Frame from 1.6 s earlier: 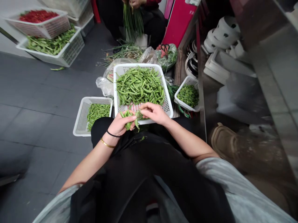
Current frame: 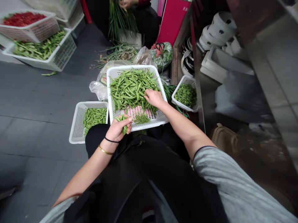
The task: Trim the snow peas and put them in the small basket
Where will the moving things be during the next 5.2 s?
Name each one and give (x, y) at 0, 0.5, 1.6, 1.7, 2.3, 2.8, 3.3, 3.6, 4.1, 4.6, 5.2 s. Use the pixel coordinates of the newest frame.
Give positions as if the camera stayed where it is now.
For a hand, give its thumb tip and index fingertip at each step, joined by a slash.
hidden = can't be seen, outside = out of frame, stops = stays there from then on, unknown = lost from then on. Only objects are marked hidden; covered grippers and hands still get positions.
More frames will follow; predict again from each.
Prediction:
bunch of snow peas: (123, 123) (128, 122) (124, 127) (125, 127) (127, 135) (99, 127) (105, 125) (120, 123) (132, 136) (128, 134) (119, 123)
left hand: (134, 119)/(129, 121) (137, 121)/(133, 119) (133, 123)/(131, 125) (134, 124)/(131, 125) (136, 136)/(138, 135) (108, 124)/(110, 122) (112, 122)/(113, 120) (131, 122)/(126, 121) (140, 134)/(138, 132) (139, 134)/(136, 128) (128, 122)/(124, 118)
right hand: (146, 95)/(146, 93) (138, 117)/(140, 117) (137, 131)/(138, 132) (137, 131)/(139, 134) (139, 133)/(141, 131) (142, 119)/(145, 125) (126, 114)/(130, 115) (133, 119)/(135, 120) (141, 130)/(147, 132) (137, 126)/(140, 127) (137, 125)/(139, 125)

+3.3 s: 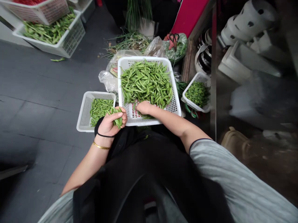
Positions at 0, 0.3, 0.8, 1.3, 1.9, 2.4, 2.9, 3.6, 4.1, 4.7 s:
bunch of snow peas: (116, 116) (131, 116) (144, 130) (140, 128) (132, 116) (135, 122) (108, 114) (140, 122) (136, 123) (139, 128)
left hand: (124, 114)/(125, 112) (142, 115)/(137, 114) (153, 129)/(149, 126) (152, 129)/(148, 123) (141, 116)/(137, 111) (146, 123)/(141, 119) (110, 112)/(114, 110) (148, 118)/(146, 119) (147, 120)/(141, 120) (149, 127)/(147, 124)
right hand: (135, 107)/(139, 109) (144, 113)/(145, 114) (153, 125)/(157, 127) (150, 120)/(152, 122) (148, 120)/(150, 120) (151, 116)/(149, 120) (140, 108)/(139, 108) (149, 113)/(153, 114) (153, 127)/(151, 128) (153, 126)/(152, 128)

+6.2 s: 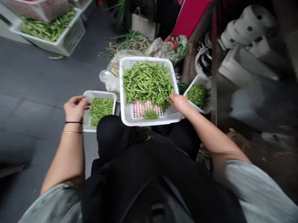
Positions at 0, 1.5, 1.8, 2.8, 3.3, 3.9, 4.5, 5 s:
bunch of snow peas: hidden hidden (131, 114) (143, 119) (145, 132) (140, 124) (131, 122) (143, 132)
left hand: (97, 97)/(98, 96) (155, 137)/(153, 137) (131, 113)/(136, 114) (151, 121)/(145, 123) (152, 136)/(153, 130) (152, 128)/(151, 123) (137, 120)/(134, 120) (153, 134)/(147, 136)
right hand: (169, 101)/(169, 100) (153, 132)/(153, 133) (158, 115)/(157, 117) (150, 134)/(147, 131) (153, 125)/(153, 124) (156, 123)/(158, 124) (161, 125)/(160, 121) (146, 140)/(151, 145)

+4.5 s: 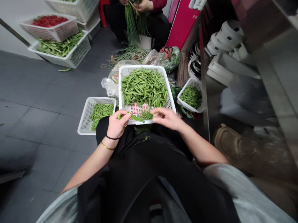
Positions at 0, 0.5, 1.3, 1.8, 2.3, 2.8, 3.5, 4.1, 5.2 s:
bunch of snow peas: (127, 117) (137, 125) (130, 112) (136, 120) (136, 122) (127, 119) (121, 115) (131, 118) (136, 125)
left hand: (131, 115)/(129, 115) (146, 127)/(141, 129) (136, 115)/(135, 116) (143, 120)/(143, 121) (139, 119)/(137, 121) (139, 121)/(136, 120) (124, 110)/(124, 110) (140, 113)/(141, 114) (145, 124)/(144, 126)
right hand: (152, 119)/(152, 116) (141, 135)/(145, 139) (162, 97)/(162, 98) (149, 122)/(145, 118) (150, 118)/(151, 122) (144, 119)/(146, 124) (147, 110)/(149, 109) (155, 110)/(157, 114) (142, 123)/(145, 124)

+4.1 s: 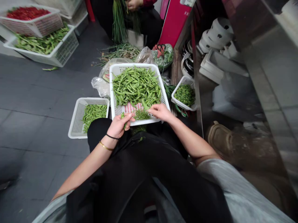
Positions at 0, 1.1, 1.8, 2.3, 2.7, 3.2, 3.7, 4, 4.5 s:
bunch of snow peas: (124, 120) (129, 128) (115, 115) (128, 121) (130, 125) (127, 121) (121, 114) (102, 102) (116, 111)
left hand: (133, 115)/(134, 115) (138, 126)/(137, 128) (126, 116)/(126, 118) (138, 121)/(136, 121) (139, 124)/(139, 124) (136, 120)/(135, 125) (133, 116)/(132, 114) (103, 98)/(106, 101) (126, 108)/(127, 108)
right hand: (148, 110)/(151, 114) (136, 125)/(139, 126) (149, 109)/(150, 107) (139, 127)/(135, 113) (138, 139)/(141, 142) (137, 123)/(139, 121) (134, 110)/(134, 116) (137, 113)/(137, 114) unknown

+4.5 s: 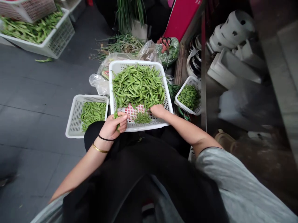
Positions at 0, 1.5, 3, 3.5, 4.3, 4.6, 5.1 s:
bunch of snow peas: (117, 120) (129, 135) (126, 131) (130, 128) (131, 136) (120, 130) (132, 142)
left hand: (128, 117)/(129, 116) (138, 134)/(139, 134) (138, 126)/(133, 128) (140, 123)/(138, 124) (139, 130)/(139, 131) (131, 124)/(128, 123) (136, 144)/(133, 141)

